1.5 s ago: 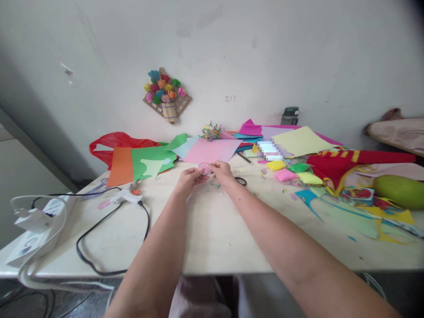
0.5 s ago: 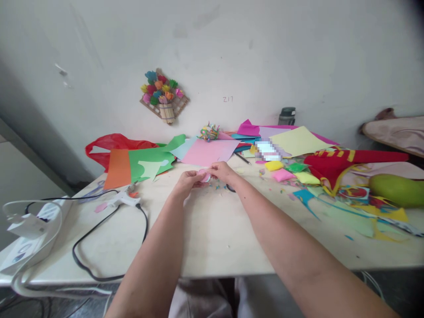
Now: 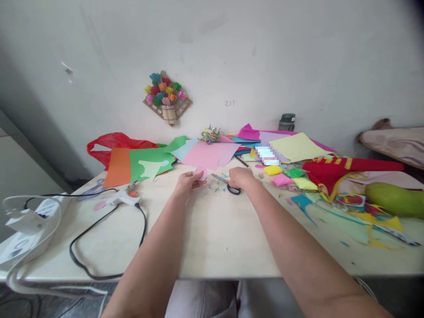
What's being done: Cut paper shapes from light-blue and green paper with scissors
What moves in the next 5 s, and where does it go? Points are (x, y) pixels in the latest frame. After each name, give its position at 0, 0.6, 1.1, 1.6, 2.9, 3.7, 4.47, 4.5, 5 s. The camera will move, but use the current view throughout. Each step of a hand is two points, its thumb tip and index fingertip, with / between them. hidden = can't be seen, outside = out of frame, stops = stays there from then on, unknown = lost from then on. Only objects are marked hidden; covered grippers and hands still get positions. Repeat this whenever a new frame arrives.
black-handled scissors: (227, 184) (227, 179) (215, 173) (210, 178) (211, 179) stops
left hand: (204, 172)/(200, 177) (199, 170)/(197, 172) (197, 168)/(196, 168) (197, 167)/(196, 166) (198, 168)/(197, 167) stops
right hand: (233, 184)/(231, 178) (234, 181)/(230, 178) (208, 174)/(212, 177) (204, 175)/(208, 181) (204, 178)/(208, 182) (205, 180)/(209, 182) (207, 178)/(210, 181) stops

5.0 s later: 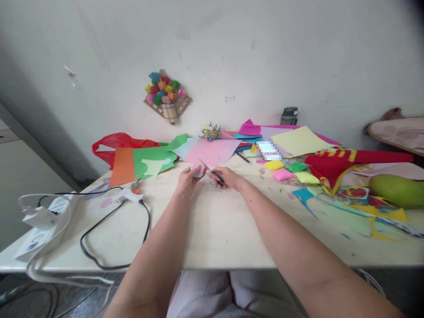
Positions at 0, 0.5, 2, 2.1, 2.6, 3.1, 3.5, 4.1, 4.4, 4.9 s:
pink paper circle: (197, 170) (197, 170) (206, 170) (207, 170) (215, 163) (215, 163) (217, 163) (211, 168) (201, 172) (190, 174)
light-blue paper circle: hidden hidden hidden hidden (203, 170) (204, 168) (204, 166) (191, 162) (177, 160) (177, 160)
black-handled scissors: (212, 173) (212, 173) (220, 180) stops
left hand: (200, 166)/(199, 166) (200, 167)/(199, 166) (208, 170)/(203, 175) (209, 170)/(205, 175) (207, 172)/(208, 170) (203, 170)/(203, 170) (201, 169)/(202, 169) (191, 165)/(187, 166) (175, 164)/(174, 165) (176, 165)/(175, 165)
right hand: (208, 174)/(211, 178) (208, 175)/(211, 178) (209, 168)/(210, 174) (208, 170)/(210, 174) (218, 163)/(218, 167) (216, 166)/(216, 166) (220, 163)/(220, 165) (214, 168)/(213, 169) (204, 171)/(204, 169) (196, 169)/(195, 168)

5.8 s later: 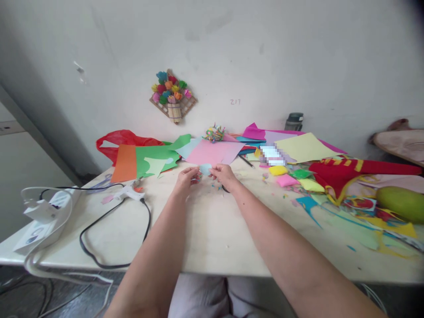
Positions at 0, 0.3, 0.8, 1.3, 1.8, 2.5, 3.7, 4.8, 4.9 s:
black-handled scissors: (223, 185) (223, 185) (223, 185) (223, 185) (223, 181) (220, 172) (218, 177) stops
right hand: (209, 170)/(210, 173) (211, 169)/(211, 172) (213, 164)/(211, 169) (211, 170)/(211, 174) (228, 183)/(228, 178) (221, 178)/(218, 175) (210, 176)/(215, 179) stops

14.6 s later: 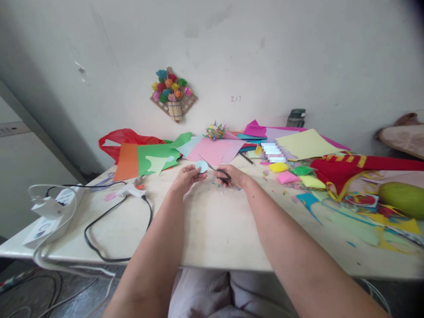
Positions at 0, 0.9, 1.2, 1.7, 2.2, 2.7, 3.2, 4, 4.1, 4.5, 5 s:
light-blue paper circle: (201, 166) (201, 169) (199, 168) (189, 167) (195, 174) hidden hidden hidden (195, 174) stops
black-handled scissors: (216, 170) (215, 172) (216, 171) (218, 167) (219, 173) (220, 172) (220, 171) (219, 170) (219, 167) (210, 163) (179, 159)
left hand: (202, 169)/(199, 170) (202, 169)/(199, 172) (201, 168)/(198, 172) (190, 165)/(188, 166) (198, 172)/(191, 164) (192, 168)/(192, 168) (200, 176)/(198, 170) (194, 171)/(195, 170) (193, 169)/(195, 169) (207, 160)/(212, 167) (179, 154)/(183, 155)
right hand: (212, 173)/(218, 176) (212, 175)/(216, 177) (211, 175)/(216, 177) (213, 169)/(218, 173) (212, 167)/(218, 177) (213, 164)/(218, 173) (212, 164)/(218, 172) (211, 164)/(217, 172) (211, 163)/(216, 170) (209, 169)/(211, 169) (212, 161)/(208, 157)

